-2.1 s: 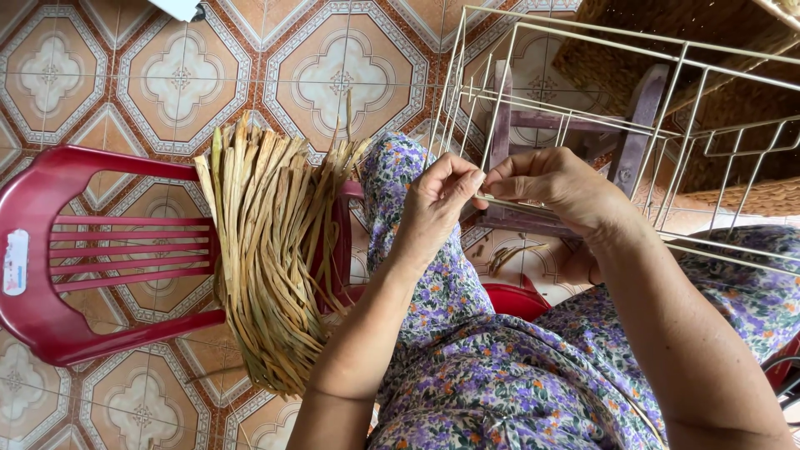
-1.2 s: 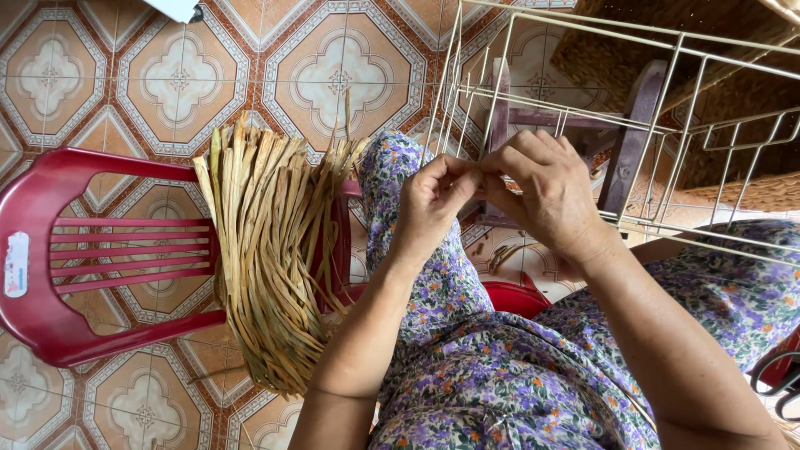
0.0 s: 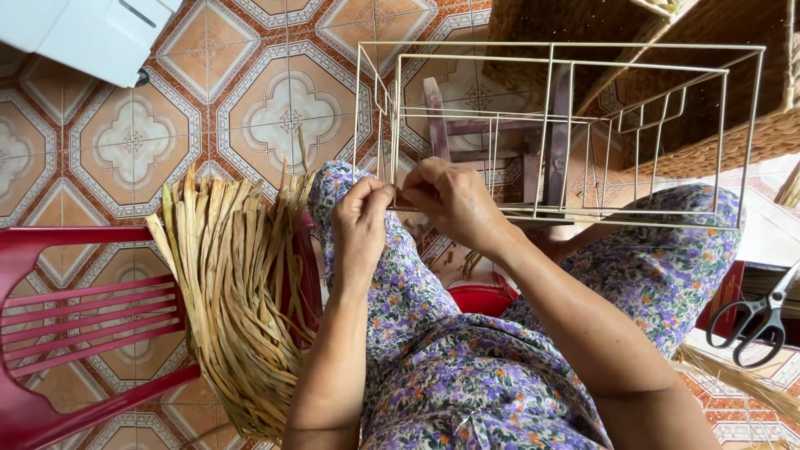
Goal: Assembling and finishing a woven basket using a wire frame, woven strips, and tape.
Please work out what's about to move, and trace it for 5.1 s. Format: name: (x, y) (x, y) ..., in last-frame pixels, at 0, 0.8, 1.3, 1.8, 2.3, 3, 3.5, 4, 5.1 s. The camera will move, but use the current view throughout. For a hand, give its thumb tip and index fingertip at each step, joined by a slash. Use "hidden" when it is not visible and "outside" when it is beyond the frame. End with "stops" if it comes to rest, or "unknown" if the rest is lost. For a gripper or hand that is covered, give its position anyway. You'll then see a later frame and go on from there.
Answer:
cream wire basket frame: (550, 135) (520, 136) (515, 126) (528, 120) (509, 126) (491, 111) (519, 127) (494, 176) (517, 203)
left hand: (386, 188)/(393, 198) (355, 186)/(360, 165) (393, 202)/(423, 190) (448, 170)/(458, 165) (491, 147)/(465, 181) (309, 121)/(326, 154) (339, 201)/(366, 218) (491, 273)/(493, 268) (698, 306)/(650, 282)
right hand: (408, 194)/(413, 188) (441, 179)/(445, 182) (412, 228)/(416, 214) (564, 252)/(559, 237) (590, 221)/(603, 220) (680, 105)/(670, 113) (608, 118)/(601, 139) (484, 289)/(482, 275) (507, 334)/(510, 314)

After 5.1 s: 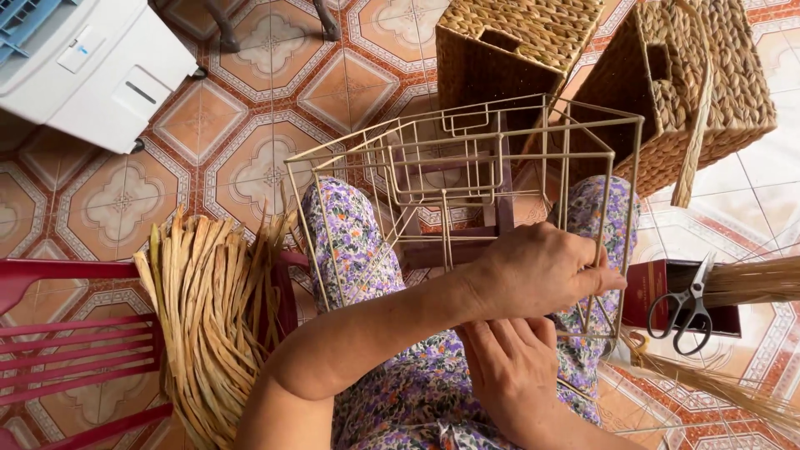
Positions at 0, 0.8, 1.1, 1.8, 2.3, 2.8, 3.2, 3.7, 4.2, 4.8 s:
cream wire basket frame: (465, 210) (443, 198) (439, 192) (426, 180) (434, 182) (428, 188) (434, 187) (428, 179) stops
left hand: (621, 286)/(586, 273) (576, 236)/(540, 242) (578, 232)/(538, 243) (560, 223)/(521, 240) (560, 231)/(538, 247) (556, 218)/(534, 234) (563, 220)/(530, 229) (562, 291)/(553, 270) (558, 286)/(555, 266) (569, 261)/(555, 253)
right hand: (465, 326)/(465, 304) (612, 288)/(602, 272) (588, 308)/(570, 291) (570, 304)/(581, 294) (577, 279)/(572, 280) (553, 283)/(545, 286) (563, 314)/(547, 298) (554, 287)/(543, 282) (556, 281)/(546, 274) (561, 286)/(576, 273)

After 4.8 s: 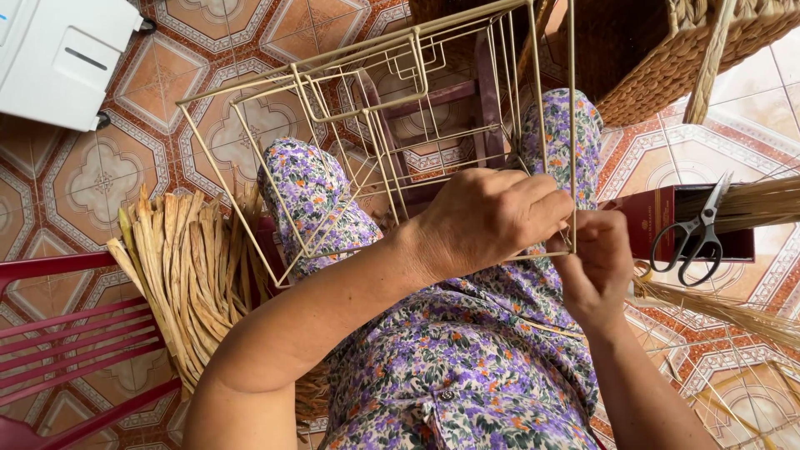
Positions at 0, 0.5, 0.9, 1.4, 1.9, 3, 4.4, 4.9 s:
left hand: (562, 217)/(544, 211) (576, 224)/(559, 211) (560, 225)/(547, 217) (546, 247)/(560, 224) (546, 223)/(536, 211) (552, 243)/(530, 226) (555, 205)/(531, 210) (551, 227)/(521, 221)
right hand: (558, 241)/(574, 226) (557, 238)/(593, 228) (561, 241)/(586, 233) (554, 239)/(578, 231) (550, 242)/(557, 232) (569, 225)/(562, 213) (549, 266)/(540, 262) (576, 244)/(563, 252)

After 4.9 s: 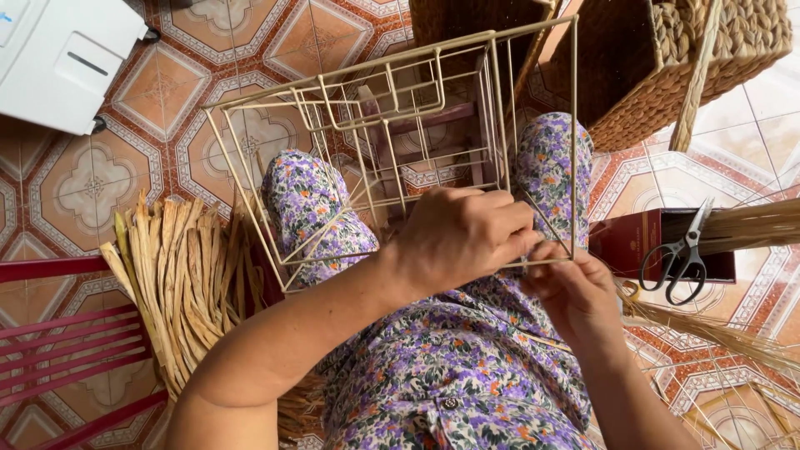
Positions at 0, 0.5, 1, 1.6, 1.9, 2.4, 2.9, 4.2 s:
cream wire basket frame: (406, 153) (396, 157) (383, 163) (385, 178) (384, 180) (386, 184) (386, 185) (385, 179)
left hand: (541, 240)/(513, 234) (481, 232)/(482, 223) (437, 227)/(451, 234) (439, 250)/(449, 249) (439, 252)/(451, 248) (440, 251)/(449, 250) (444, 262)/(452, 263) (458, 241)/(460, 253)
right hand: (564, 258)/(551, 265) (537, 272)/(533, 254) (473, 265)/(482, 253) (462, 246)/(486, 245) (470, 240)/(485, 240) (474, 246)/(473, 237) (483, 242)/(478, 233) (470, 250)/(483, 244)

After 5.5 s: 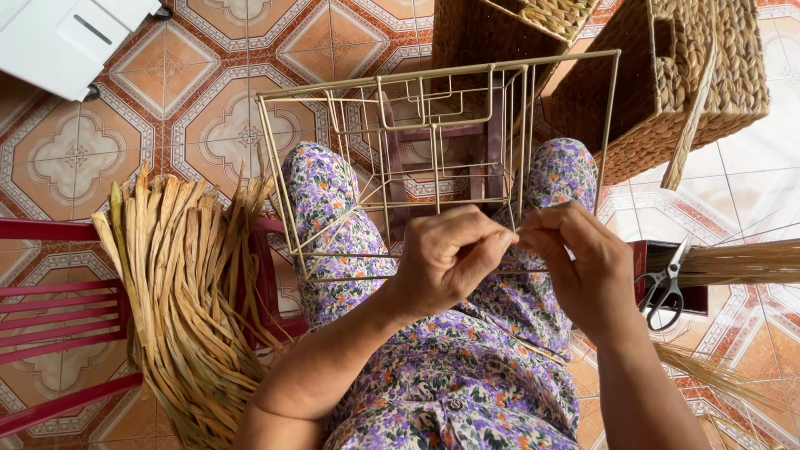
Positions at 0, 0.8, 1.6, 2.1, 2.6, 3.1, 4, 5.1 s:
cream wire basket frame: (438, 162) (440, 160) (445, 162) (446, 164) (445, 160) (451, 184) stops
left hand: (506, 236)/(506, 244) (505, 244)/(510, 242) (513, 220)/(511, 231) (517, 220)/(512, 231) (522, 254)/(518, 260) (368, 189)/(389, 215) (478, 227)/(491, 222) (519, 262)/(531, 253)
right hand: (528, 229)/(529, 227) (519, 242)/(529, 226) (515, 222)/(530, 223) (525, 227)/(541, 232) (536, 215)/(546, 213) (534, 225)/(539, 198) (494, 275)/(531, 230) (527, 258)/(541, 246)

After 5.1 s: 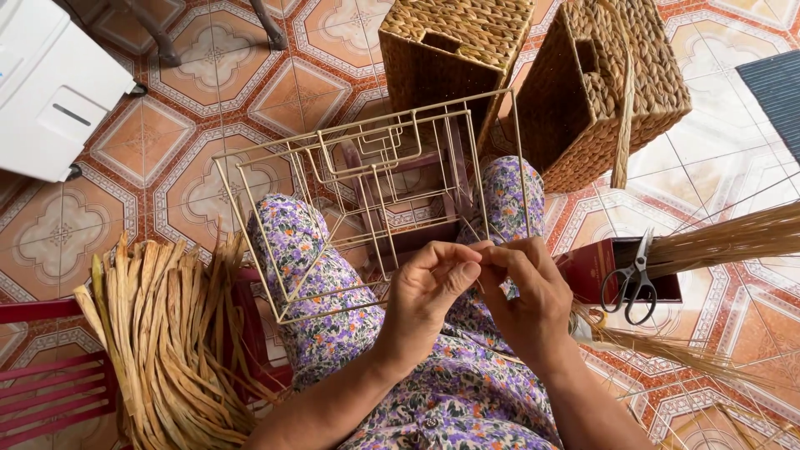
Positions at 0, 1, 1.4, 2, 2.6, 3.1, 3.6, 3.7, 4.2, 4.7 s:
left hand: (468, 268)/(480, 259) (459, 258)/(482, 243) (468, 269)/(495, 259) (436, 255)/(458, 257) (443, 282)/(456, 299) (434, 283)/(439, 289) (420, 277)/(439, 275) (425, 274)/(443, 272) (458, 278)/(468, 278) (404, 224)/(413, 204)
right hand: (480, 264)/(487, 251) (461, 285)/(465, 263) (477, 266)/(480, 252) (434, 317)/(457, 249) (460, 314)/(462, 274) (449, 295)/(446, 266) (443, 289)/(441, 265) (451, 291)/(443, 261) (453, 287)/(460, 259) (585, 334)/(580, 326)

